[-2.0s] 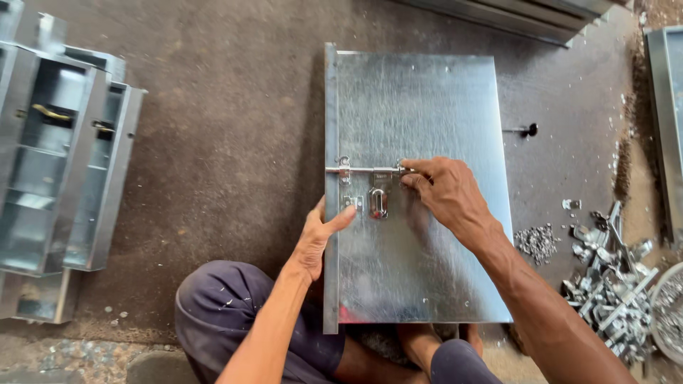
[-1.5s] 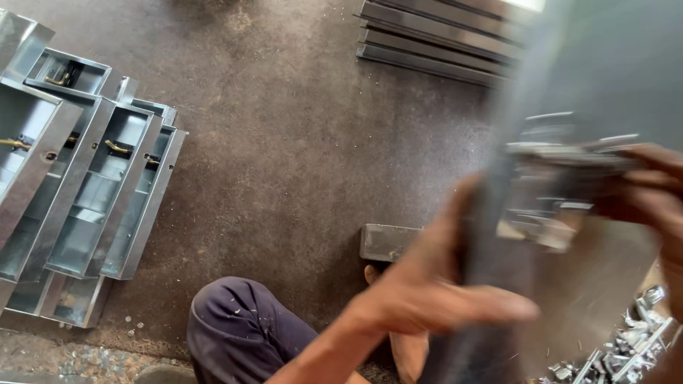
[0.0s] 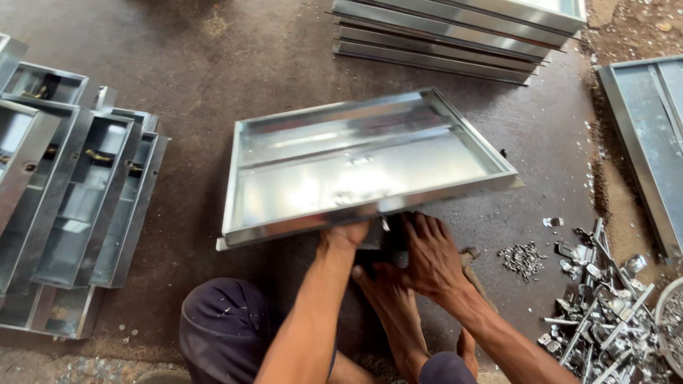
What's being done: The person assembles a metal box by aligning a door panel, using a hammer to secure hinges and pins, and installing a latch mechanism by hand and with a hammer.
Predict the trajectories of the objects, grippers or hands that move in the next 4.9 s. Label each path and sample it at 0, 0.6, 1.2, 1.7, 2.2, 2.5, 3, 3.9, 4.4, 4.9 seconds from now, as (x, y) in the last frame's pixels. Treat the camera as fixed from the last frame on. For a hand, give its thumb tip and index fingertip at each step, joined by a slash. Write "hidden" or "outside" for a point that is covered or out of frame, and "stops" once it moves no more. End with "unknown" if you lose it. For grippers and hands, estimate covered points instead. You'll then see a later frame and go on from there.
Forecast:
galvanized metal door panel: (357, 165) hidden hidden hidden hidden hidden hidden (400, 183) (404, 185) (400, 176)
wooden-handled hammer: (475, 279) (493, 305) (508, 326) (422, 214) (413, 208) (414, 219) (491, 198) (511, 192) stops
chrome sliding bolt latch: (384, 224) hidden hidden hidden hidden hidden hidden (419, 263) (422, 268) (418, 263)
right hand: (379, 261)/(409, 216) (405, 213)/(412, 195) (525, 347)/(533, 337) (445, 262)/(440, 279) (443, 256)/(442, 279) (450, 264)/(448, 276) (467, 264)/(482, 270) (486, 249)/(501, 247) (489, 245)/(502, 245) (485, 246)/(502, 242)

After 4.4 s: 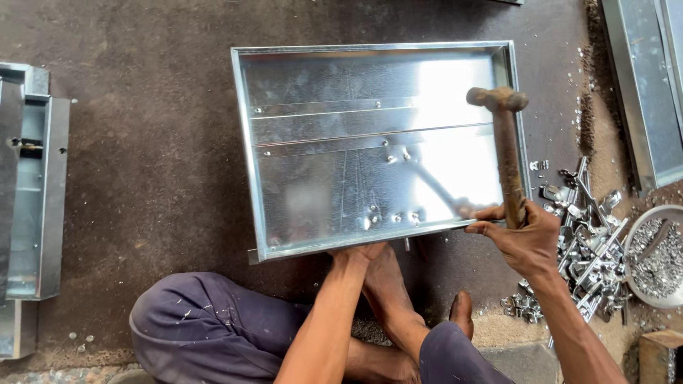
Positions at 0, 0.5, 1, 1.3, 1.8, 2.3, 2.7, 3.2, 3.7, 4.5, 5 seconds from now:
galvanized metal door panel: (382, 147) (377, 137) (378, 137) (379, 126) (386, 128) (388, 125) (390, 145) (402, 147) (680, 137) outside outside
wooden-handled hammer: (508, 155) (507, 151) (509, 149) (500, 130) (425, 174) (421, 169) (449, 178) (469, 280) (454, 237) stops
chrome sliding bolt latch: (407, 244) (402, 239) (410, 237) (412, 232) (410, 240) (410, 240) (410, 240) (414, 244) outside hidden hidden
left hand: (348, 201)/(367, 189) (331, 203)/(356, 183) (360, 227)/(378, 219) (378, 255)/(407, 198) (347, 218)/(401, 165) (352, 224)/(400, 166) (349, 225)/(407, 174) (370, 211)/(398, 185) outside (449, 174)/(476, 124) (456, 179)/(483, 122)
right hand: (477, 214)/(491, 213) (473, 216)/(492, 210) (480, 210)/(495, 206) (473, 203)/(486, 193) (456, 230)/(454, 248) (456, 227)/(456, 239) (479, 234)/(467, 246) (489, 315)/(486, 295) outside (628, 127)/(639, 133) outside

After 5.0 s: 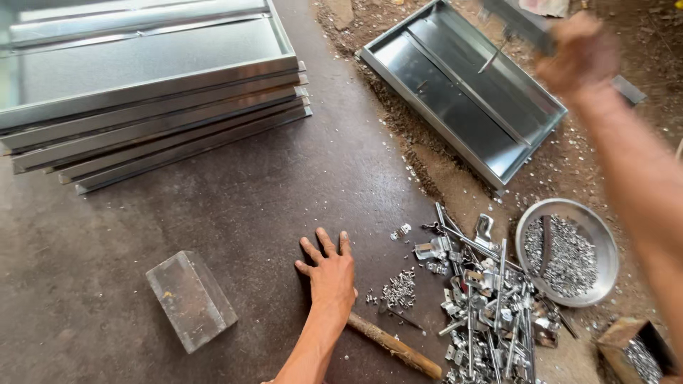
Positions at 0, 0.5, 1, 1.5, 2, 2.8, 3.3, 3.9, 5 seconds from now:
galvanized metal door panel: (544, 32) (486, 85) (515, 135) stops
galvanized metal door panel: (139, 51) (139, 51) (139, 51) (156, 123) (260, 259) (212, 356) (221, 353) stops
wooden-handled hammer: (388, 341) (388, 341) (388, 341) (388, 341) (388, 341) (388, 341) (388, 341) (388, 341) outside
rectangular steel block: (191, 301) (191, 301) (191, 301) (199, 301) outside hidden hidden hidden hidden
left hand: (350, 291)/(342, 231) (350, 292)/(343, 231) (352, 271)/(346, 233) (230, 324)/(161, 304) outside outside (422, 359)/(413, 328) (403, 362)/(401, 346) (391, 363)/(403, 355)
right hand: (538, 47)/(553, 49) (450, 132)/(470, 135) (344, 129)/(341, 114) (212, 159)/(205, 160) (377, 286)/(364, 293) (358, 335)/(364, 347) (435, 292)/(433, 275) (424, 376)/(420, 367) outside

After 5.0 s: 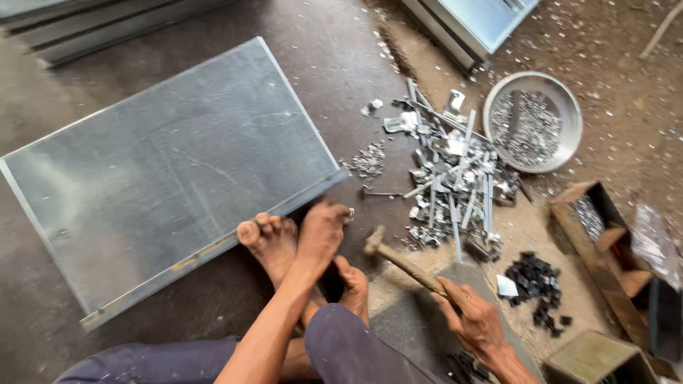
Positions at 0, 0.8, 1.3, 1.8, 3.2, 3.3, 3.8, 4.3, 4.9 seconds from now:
chrome sliding bolt latch: hidden hidden (461, 155) (530, 125) (291, 200) (300, 219) (273, 235) (220, 192) (235, 202)
small chrome bolt guide bracket: (349, 213) (367, 225) (238, 194) (190, 202) (228, 202) (235, 199) (227, 184) (217, 168) (233, 183)
small chrome latch staple: hidden (394, 229) (301, 214) (196, 197) (196, 197) (196, 197) (196, 197) (196, 197) hidden
left hand: (342, 216)/(353, 210) (370, 201)/(386, 208) (249, 195)/(244, 174) (197, 206)/(195, 196) (247, 205)/(231, 187) (240, 198)/(236, 190) (215, 204)/(212, 188) (221, 234)/(225, 219) (217, 274)/(212, 264)
right hand: (438, 298)/(442, 278) (407, 238)/(408, 220) (437, 168)/(448, 170) (535, 160)/(525, 153) (311, 198)/(304, 207) (314, 211)/(309, 224) (295, 227)/(296, 245) (249, 198)/(235, 194) (258, 211)/(253, 203)

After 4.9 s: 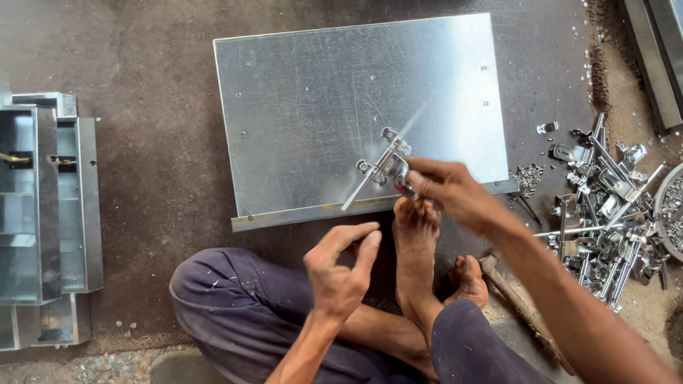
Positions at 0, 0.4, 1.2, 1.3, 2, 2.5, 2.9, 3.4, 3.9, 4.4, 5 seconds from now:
chrome sliding bolt latch: (386, 160) (367, 171) (369, 184) (376, 186) (382, 179) (363, 182) (356, 183) (357, 182) (360, 184) (359, 183) (360, 189)
red marker pen: hidden hidden hidden hidden hidden (404, 196) (375, 199) (362, 203) (373, 131) (368, 134) (352, 139)
small chrome bolt guide bracket: (396, 141) (363, 151) (359, 137) (368, 138) (373, 131) (354, 136) stops
left hand: (375, 229)/(374, 217) (355, 201)/(355, 186) (364, 147)/(341, 114) (369, 170)/(353, 113) (355, 170)/(334, 121) (364, 192)/(349, 125) (364, 193)/(345, 126) (365, 192)/(347, 127) (363, 192)/(349, 123) (361, 190)/(350, 127) (361, 188)/(349, 130)
right hand: (412, 179)/(399, 167) (391, 192)/(373, 165) (517, 176)/(522, 171) (537, 203)/(546, 189) (450, 241)/(446, 222) (404, 204)/(402, 191) (369, 206)/(367, 192) (360, 212)/(353, 200) (370, 136)/(370, 130) (367, 139)/(364, 133) (347, 148)/(344, 137)

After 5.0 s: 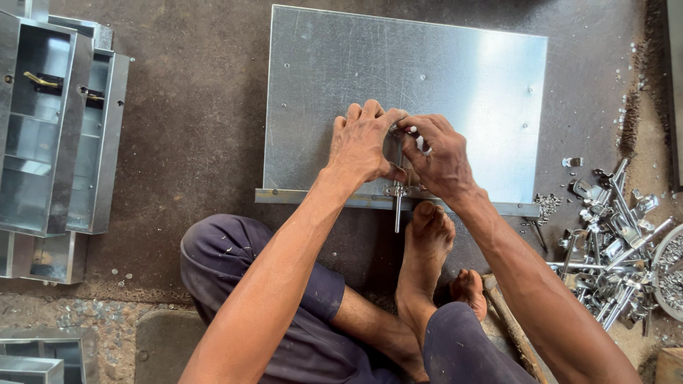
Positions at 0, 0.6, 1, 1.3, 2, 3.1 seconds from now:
red marker pen: (409, 130) (461, 173) (453, 190) (449, 195) (445, 183) hidden
small chrome latch staple: hidden hidden (431, 183) (433, 179) (430, 182) (487, 217)
left hand: (402, 181)/(405, 120) (409, 171)/(401, 131) (409, 183)/(405, 167) (426, 194)/(428, 175) (425, 191)/(426, 176) (378, 242)/(387, 222)
right hand: (401, 138)/(402, 125) (460, 175)/(445, 182) (449, 186)/(451, 178) (442, 200)/(445, 186) (442, 185)/(443, 176) (489, 239)/(499, 225)

